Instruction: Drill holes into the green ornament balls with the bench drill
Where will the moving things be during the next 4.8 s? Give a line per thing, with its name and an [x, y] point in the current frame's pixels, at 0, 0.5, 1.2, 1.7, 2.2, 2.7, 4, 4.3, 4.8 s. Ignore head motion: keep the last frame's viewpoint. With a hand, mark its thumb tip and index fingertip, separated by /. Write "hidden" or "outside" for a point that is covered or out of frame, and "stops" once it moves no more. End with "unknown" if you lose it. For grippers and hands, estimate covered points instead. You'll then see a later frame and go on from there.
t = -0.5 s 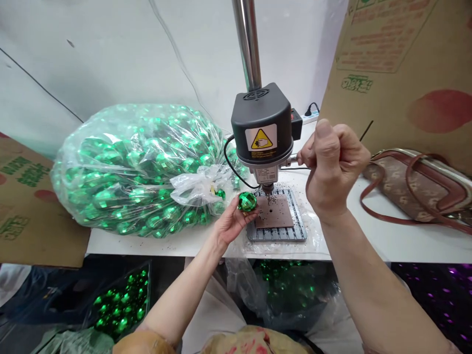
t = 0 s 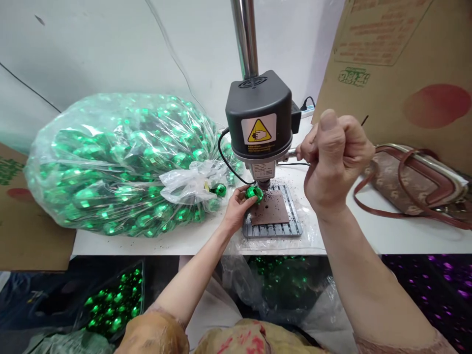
drill feed lever with red grip: [313, 151] [313, 152] [312, 152] [304, 165] [304, 170] [306, 145] [308, 137] stops
green ornament ball: [254, 195] [263, 197] [268, 201] [268, 203] [269, 202] [268, 202] [255, 214] [261, 229] hidden
left hand: [258, 196]/[249, 186] [268, 202]/[259, 190] [274, 209]/[265, 195] [274, 209]/[266, 194] [275, 209]/[266, 194] [274, 209]/[266, 194] [265, 219]/[250, 210] [272, 243]/[267, 232] [273, 290]/[285, 281]
right hand: [327, 115]/[322, 153] [329, 116]/[321, 153] [326, 116]/[321, 154] [323, 146]/[331, 178] [317, 171]/[326, 190] [322, 95]/[324, 135] [315, 90]/[323, 128] [321, 86]/[323, 127] [322, 85]/[320, 128]

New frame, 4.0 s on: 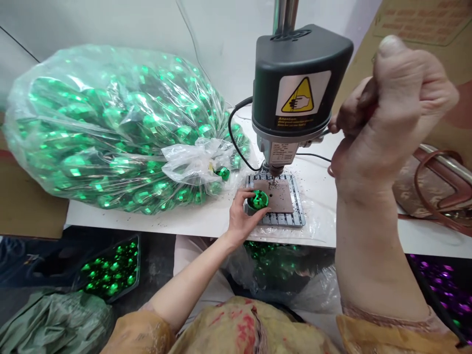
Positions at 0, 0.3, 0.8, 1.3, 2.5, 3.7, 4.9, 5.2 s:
drill feed lever with red grip: [353, 114] [354, 116] [357, 116] [351, 121] [356, 121] [366, 115] [362, 120] [360, 118]
green ornament ball: [259, 201] [265, 216] hidden hidden hidden hidden hidden hidden
green ornament ball: [223, 174] [223, 174] [223, 174] [223, 174] [223, 174] [219, 174] [264, 190] [267, 188]
left hand: [269, 207]/[254, 196] [273, 231]/[271, 221] [265, 273]/[277, 266] [252, 282]/[248, 281] unknown
right hand: [387, 43]/[380, 101] [400, 36]/[381, 100] [404, 33]/[376, 101] [404, 44]/[398, 91] [417, 46]/[364, 86] [383, 51]/[350, 120] [403, 39]/[369, 113] [395, 43]/[368, 112]

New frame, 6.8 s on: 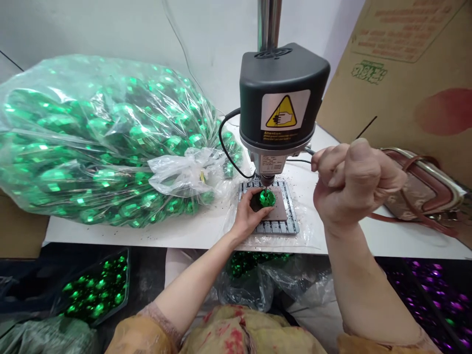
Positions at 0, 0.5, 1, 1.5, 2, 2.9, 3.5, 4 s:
drill feed lever with red grip: [326, 162] [323, 168] [336, 144] [338, 134] [335, 132] [338, 134] [343, 136] [343, 139]
green ornament ball: [267, 199] [267, 199] [266, 198] [256, 267] hidden hidden hidden hidden
green ornament ball: hidden hidden hidden hidden hidden [244, 196] [251, 197] [256, 193]
left hand: [274, 206]/[263, 190] [274, 206]/[263, 190] [273, 205]/[262, 190] [263, 288]/[269, 272] [231, 182]/[233, 171] [238, 189]/[240, 188] [246, 188]/[248, 184] [261, 197]/[254, 184]
right hand: [356, 144]/[340, 188] [339, 170]/[339, 197] [361, 94]/[344, 155] [371, 61]/[353, 128] [378, 60]/[355, 130] [388, 55]/[350, 127] [392, 61]/[349, 129] [391, 70]/[352, 131]

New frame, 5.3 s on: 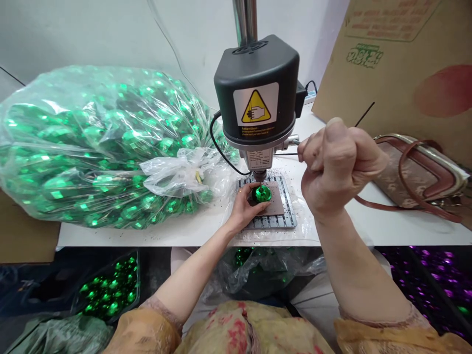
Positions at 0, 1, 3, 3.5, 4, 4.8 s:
drill feed lever with red grip: [313, 152] [308, 152] [314, 137] [313, 132] [317, 134] [319, 135]
green ornament ball: hidden hidden hidden hidden [220, 176] [253, 190]
left hand: [270, 202]/[261, 185] [270, 202]/[260, 185] [231, 209]/[237, 211] [241, 155]/[238, 152] [226, 173]/[222, 168] [256, 190]/[250, 180]
right hand: [333, 125]/[329, 171] [331, 140]/[328, 178] [352, 69]/[322, 130] [348, 71]/[326, 132] [343, 76]/[327, 137] [344, 76]/[328, 136]

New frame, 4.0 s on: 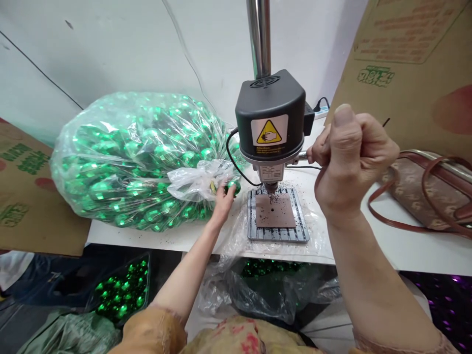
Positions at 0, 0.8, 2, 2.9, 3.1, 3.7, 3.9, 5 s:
drill feed lever with red grip: [323, 153] [325, 154] [322, 157] [315, 171] [316, 172] [320, 154] stops
green ornament ball: [233, 186] [265, 200] [273, 205] [274, 204] [274, 205] [269, 223] [273, 282] hidden
left hand: [239, 183]/[235, 178] [268, 201]/[262, 191] [281, 210]/[271, 195] [280, 210]/[272, 195] [280, 210]/[272, 196] [278, 233]/[267, 217] [274, 302]/[283, 290] [241, 193]/[245, 189]
right hand: [342, 109]/[333, 156] [343, 110]/[334, 155] [340, 120]/[337, 164] [325, 174]/[337, 197] [327, 180]/[337, 201] [338, 105]/[334, 150] [342, 112]/[332, 151] [347, 118]/[329, 154]

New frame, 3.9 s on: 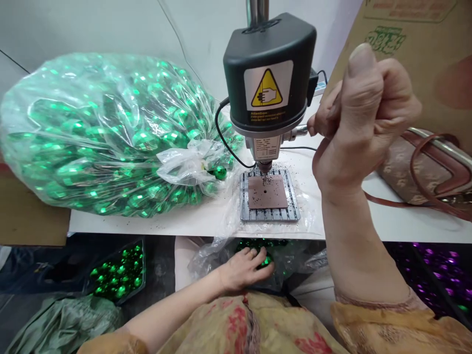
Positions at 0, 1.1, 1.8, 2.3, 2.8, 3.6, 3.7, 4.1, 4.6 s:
drill feed lever with red grip: [323, 122] [325, 121] [327, 121] [329, 122] [328, 127] [318, 143] [318, 143] [321, 131] [326, 123]
green ornament ball: hidden [239, 182] [255, 184] [262, 185] [265, 187] [266, 187] [266, 187] [264, 186] [261, 254]
left hand: [264, 275]/[273, 264] [231, 174]/[236, 171] [257, 180]/[253, 174] [270, 191]/[263, 176] [275, 193]/[264, 178] [275, 193]/[265, 178] [275, 193]/[265, 178] [275, 191]/[263, 178] [263, 263]/[268, 254]
right hand: [366, 52]/[339, 116] [371, 62]/[335, 121] [367, 64]/[342, 122] [366, 65]/[344, 122] [356, 79]/[344, 136] [333, 134]/[337, 170] [331, 140]/[335, 173] [342, 96]/[343, 150] [366, 54]/[346, 113]

